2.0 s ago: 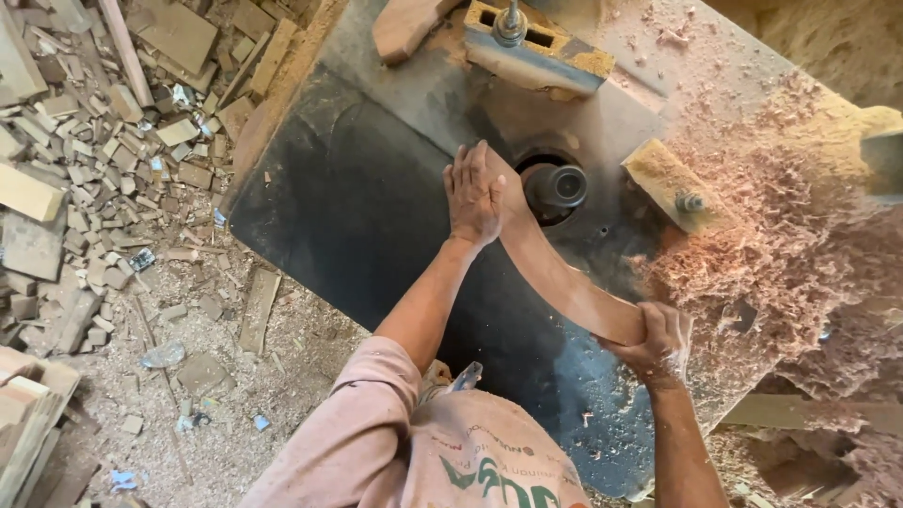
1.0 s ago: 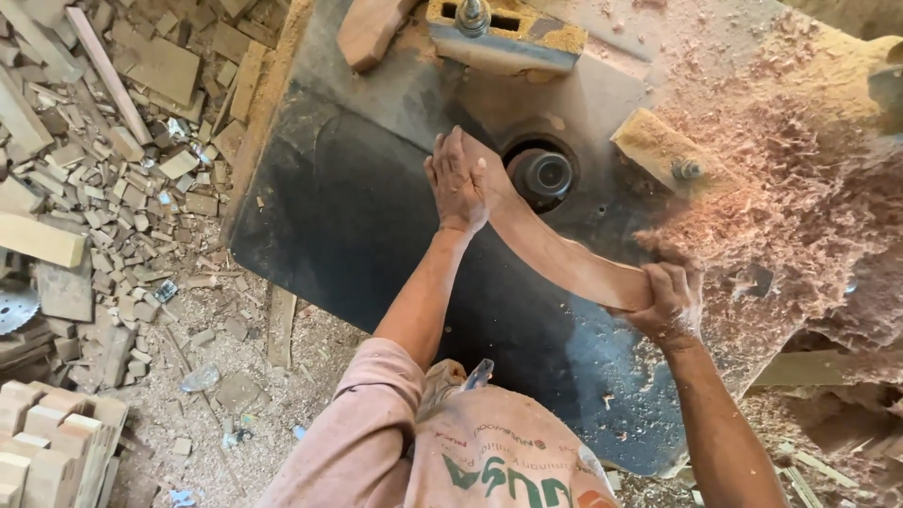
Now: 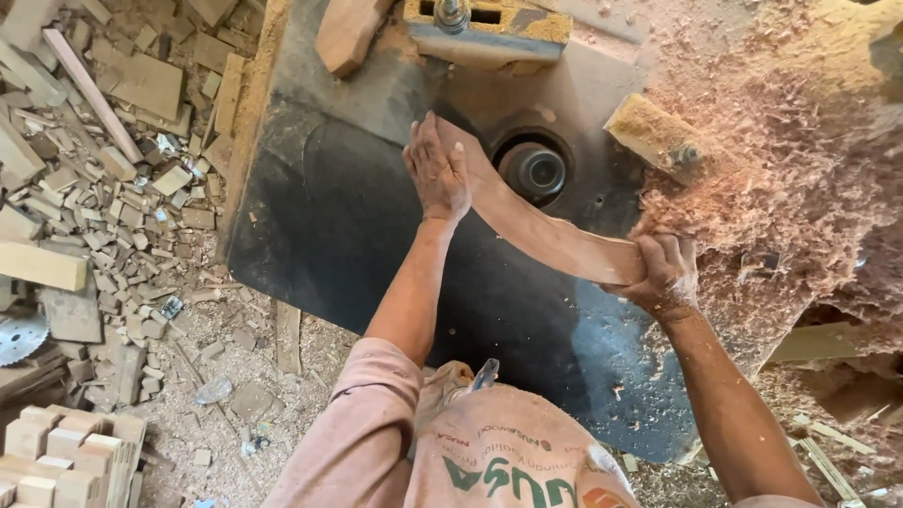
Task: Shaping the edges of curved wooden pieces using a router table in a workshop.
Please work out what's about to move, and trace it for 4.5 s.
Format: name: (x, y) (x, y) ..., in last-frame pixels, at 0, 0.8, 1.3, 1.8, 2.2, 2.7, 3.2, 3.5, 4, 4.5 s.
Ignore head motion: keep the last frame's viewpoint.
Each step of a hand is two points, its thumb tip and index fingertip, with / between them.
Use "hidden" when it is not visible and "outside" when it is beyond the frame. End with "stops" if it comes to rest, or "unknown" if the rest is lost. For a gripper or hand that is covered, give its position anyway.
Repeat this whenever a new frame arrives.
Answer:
curved wooden piece: (533, 231) (518, 220) (510, 216) (507, 215) (527, 268) (549, 264) (545, 254) (543, 249) (542, 245) (536, 237)
left hand: (457, 143)/(431, 114) (445, 133)/(417, 103) (435, 125)/(408, 96) (429, 122)/(401, 91) (455, 182)/(429, 152) (480, 178)/(453, 149) (479, 166)/(454, 137) (477, 164)/(452, 134) (473, 158)/(448, 128) (465, 150)/(440, 119)
right hand: (600, 284)/(635, 241) (590, 270)/(624, 231) (582, 260)/(613, 224) (577, 261)/(607, 219) (600, 318)/(626, 276) (618, 316)/(652, 274) (619, 308)/(651, 267) (618, 305)/(650, 263) (614, 295)/(649, 257) (609, 287)/(645, 250)

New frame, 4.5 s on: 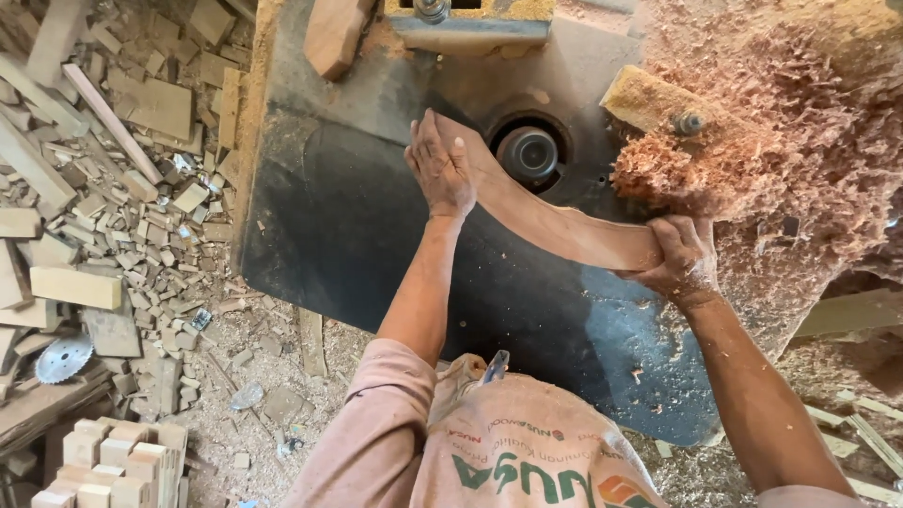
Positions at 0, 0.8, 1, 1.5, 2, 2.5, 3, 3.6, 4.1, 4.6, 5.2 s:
curved wooden piece: (536, 223) (523, 213) (521, 209) (512, 203) (509, 200) (512, 268) (499, 279) (497, 283) (507, 299) (526, 355) (497, 448)
left hand: (457, 141)/(430, 113) (448, 131)/(419, 105) (444, 128)/(416, 102) (438, 124)/(409, 97) (431, 123)/(408, 98) (422, 178)/(399, 149) (419, 198)/(393, 170) (423, 201)/(397, 171) (425, 221)/(395, 194) (509, 350)/(514, 308) (472, 437)/(498, 411)
right hand: (616, 269)/(650, 227) (608, 260)/(639, 215) (606, 257)/(636, 210) (603, 252)/(636, 209) (601, 248)/(631, 207) (619, 295)/(644, 258) (894, 145)/outside (631, 198)/(642, 176) (820, 353)/(877, 349) (592, 401)/(617, 359) (527, 499)/(551, 471)

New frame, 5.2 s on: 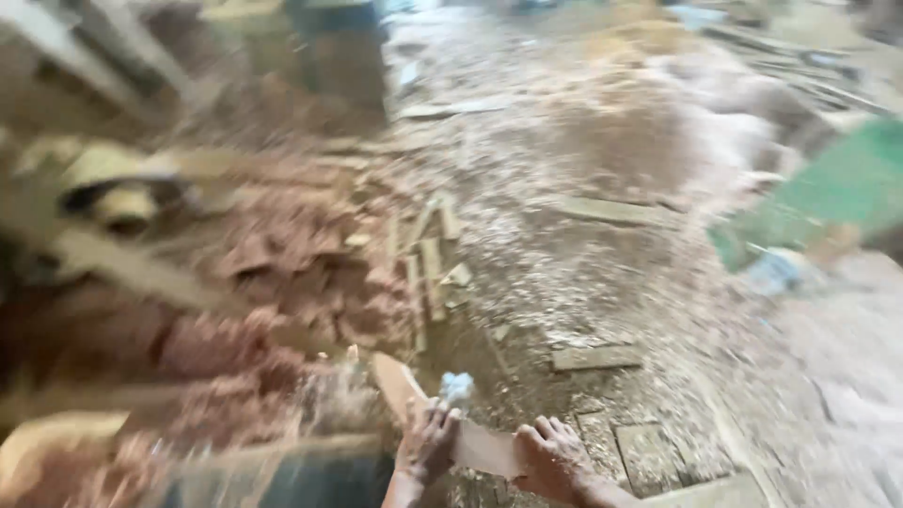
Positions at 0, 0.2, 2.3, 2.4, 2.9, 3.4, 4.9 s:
curved wooden piece: (473, 444) (496, 406) (541, 366) (511, 361) (461, 318) (460, 284) (432, 248)
left hand: (455, 455)/(459, 411) (487, 440)/(476, 404) (413, 396)/(414, 390) (389, 380)/(383, 369) (388, 304)/(357, 298) (375, 267)/(356, 260) (355, 229)/(335, 223)
right hand: (520, 477)/(521, 433) (526, 421)/(553, 375) (610, 436)/(610, 389) (576, 410)/(576, 368) (528, 330)/(519, 280) (517, 292)/(516, 249) (494, 254)/(489, 213)

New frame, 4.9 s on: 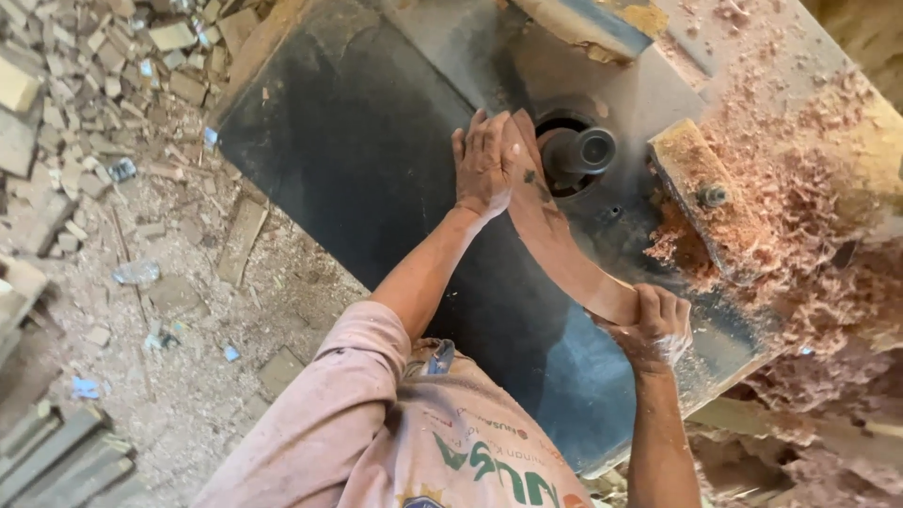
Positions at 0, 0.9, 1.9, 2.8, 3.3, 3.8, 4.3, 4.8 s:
curved wooden piece: (555, 250) (544, 228) (539, 213) (532, 201) (529, 247) (548, 267) (550, 256) (552, 253)
left hand: (516, 144)/(506, 112) (505, 123)/(494, 92) (493, 105)/(486, 77) (487, 91)/(480, 61) (487, 142)/(475, 108) (510, 171)/(498, 138) (519, 162)/(506, 128) (520, 158)/(508, 125)
right hand: (591, 314)/(636, 288) (582, 288)/(625, 266) (578, 268)/(620, 250) (576, 259)/(612, 236) (567, 307)/(608, 278) (593, 334)/(633, 303) (594, 328)/(637, 296) (596, 326)/(637, 294)

